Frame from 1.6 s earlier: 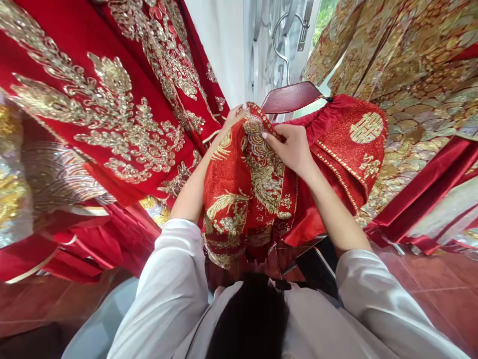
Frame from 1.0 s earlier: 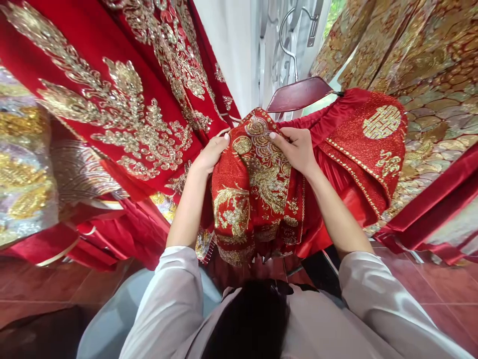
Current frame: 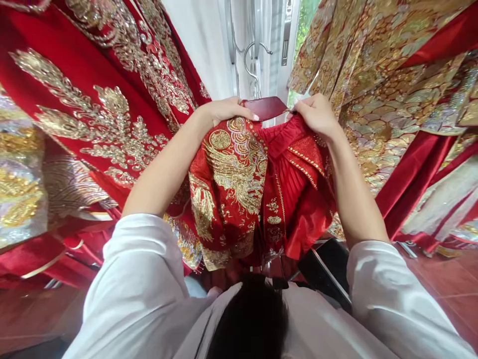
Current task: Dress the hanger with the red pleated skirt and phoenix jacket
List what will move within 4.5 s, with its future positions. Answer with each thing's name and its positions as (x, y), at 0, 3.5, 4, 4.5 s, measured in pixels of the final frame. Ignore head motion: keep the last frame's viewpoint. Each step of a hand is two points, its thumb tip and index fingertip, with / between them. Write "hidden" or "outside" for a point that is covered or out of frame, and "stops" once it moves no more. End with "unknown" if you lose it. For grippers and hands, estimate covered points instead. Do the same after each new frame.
red jacket with gold phoenix embroidery: (230, 184) (235, 174) (236, 174) (232, 160)
maroon hanger with metal hook: (263, 108) (277, 112) (286, 113) (267, 109)
left hand: (244, 117)/(242, 114) (298, 95)/(306, 97) (302, 83)/(301, 90) (324, 160)/(341, 137)
right hand: (292, 101)/(300, 119) (357, 75)/(369, 68) (428, 88)/(414, 85) (412, 109)/(417, 122)

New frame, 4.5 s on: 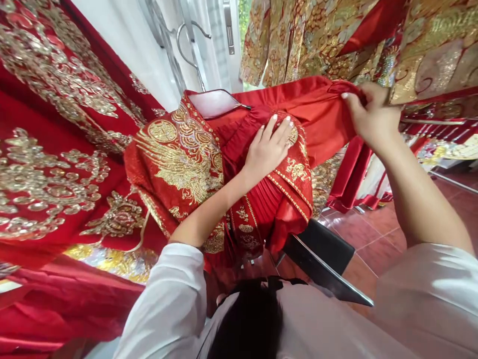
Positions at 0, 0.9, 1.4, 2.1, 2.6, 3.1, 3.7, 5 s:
red jacket with gold phoenix embroidery: (187, 170) (205, 161) (221, 166) (231, 174) (234, 173) (239, 177) (220, 167) (230, 166)
left hand: (286, 152)/(297, 127) (273, 143)/(265, 125) (257, 159)/(264, 146) (273, 111)/(263, 112) (262, 117)/(264, 115) (213, 75)/(216, 63) (168, 94)/(141, 122) (218, 227)/(207, 221)
right hand: (350, 94)/(355, 106) (385, 164)/(367, 160) (296, 196)/(289, 202) (290, 240)/(294, 248) (291, 156)/(296, 159) (312, 138)/(312, 142) (235, 70)/(261, 84) (265, 207)/(266, 196)

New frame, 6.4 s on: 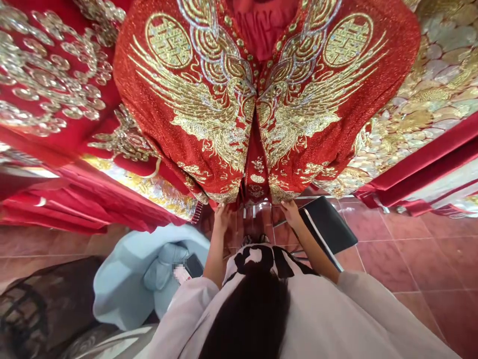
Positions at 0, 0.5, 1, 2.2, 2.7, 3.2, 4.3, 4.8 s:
red jacket with gold phoenix embroidery: (258, 105) (261, 116) (262, 120) (261, 120) (264, 122) (266, 117) (263, 113) (265, 117)
left hand: (226, 204)/(225, 206) (245, 208)/(244, 207) (254, 212)/(251, 212) (257, 210)/(251, 203) (255, 211)/(253, 206) (252, 211)/(251, 207) (254, 208)/(254, 208) (254, 203)/(251, 199)
right hand: (280, 203)/(284, 198) (271, 214)/(272, 211) (259, 215)/(263, 213) (259, 214)/(264, 210) (256, 211)/(260, 210) (254, 211)/(257, 218) (254, 195)/(256, 199) (253, 181)/(253, 182)

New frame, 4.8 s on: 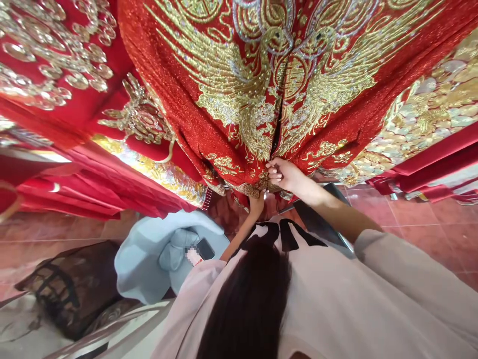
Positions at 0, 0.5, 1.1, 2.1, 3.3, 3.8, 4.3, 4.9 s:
red jacket with gold phoenix embroidery: (280, 95) (276, 93) (281, 77) (275, 83) hidden (452, 167) (359, 231) (337, 240)
red pleated skirt: (276, 144) (276, 144) (276, 144) (276, 144) (276, 144) (278, 120) (272, 111) (274, 108)
left hand: (266, 189)/(263, 186) (267, 186)/(263, 181) (264, 186)/(258, 181) (206, 192)/(205, 195) unknown
right hand: (269, 166)/(270, 166) (293, 71)/(297, 63) (291, 87)/(288, 107) (352, 220)/(341, 198) unknown

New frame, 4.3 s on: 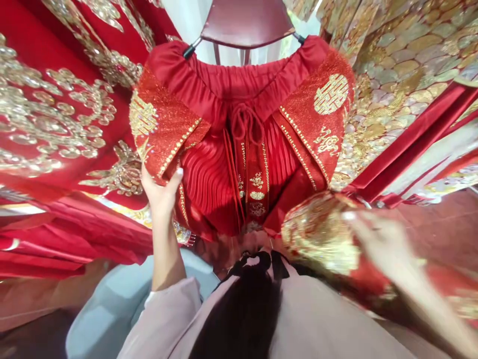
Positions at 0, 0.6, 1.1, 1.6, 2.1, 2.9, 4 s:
red jacket with gold phoenix embroidery: (336, 244) (325, 257) (318, 249) stops
red pleated skirt: (246, 150) (248, 146) (248, 150) (254, 162) (251, 161) (251, 161) (251, 154)
left hand: (184, 170)/(156, 153) (233, 138)/(233, 141) (246, 193)/(242, 190) (234, 153)/(242, 147) (233, 159)/(240, 159) (217, 167)/(227, 167) (57, 20)/(116, 83)
right hand: (317, 221)/(313, 225) (286, 236)/(288, 239) (261, 134)/(248, 108) (267, 164)/(264, 166) (252, 196)/(247, 200) (247, 194)/(244, 200) (363, 48)/(347, 81)

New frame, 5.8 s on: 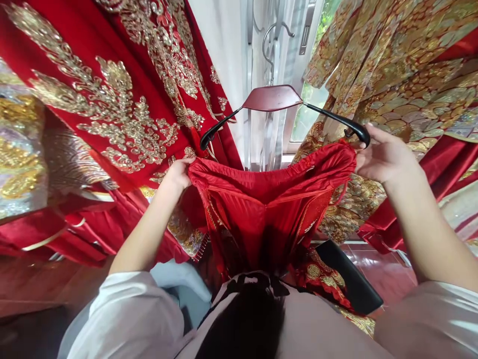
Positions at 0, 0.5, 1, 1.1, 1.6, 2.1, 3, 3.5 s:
red pleated skirt: hidden (261, 190) (268, 192) (267, 196) (275, 192) (283, 189) (264, 182) (270, 185)
maroon hanger with metal hook: (272, 98) (272, 98) (272, 98) (272, 98) (262, 101) (258, 101) (268, 98) (268, 98)

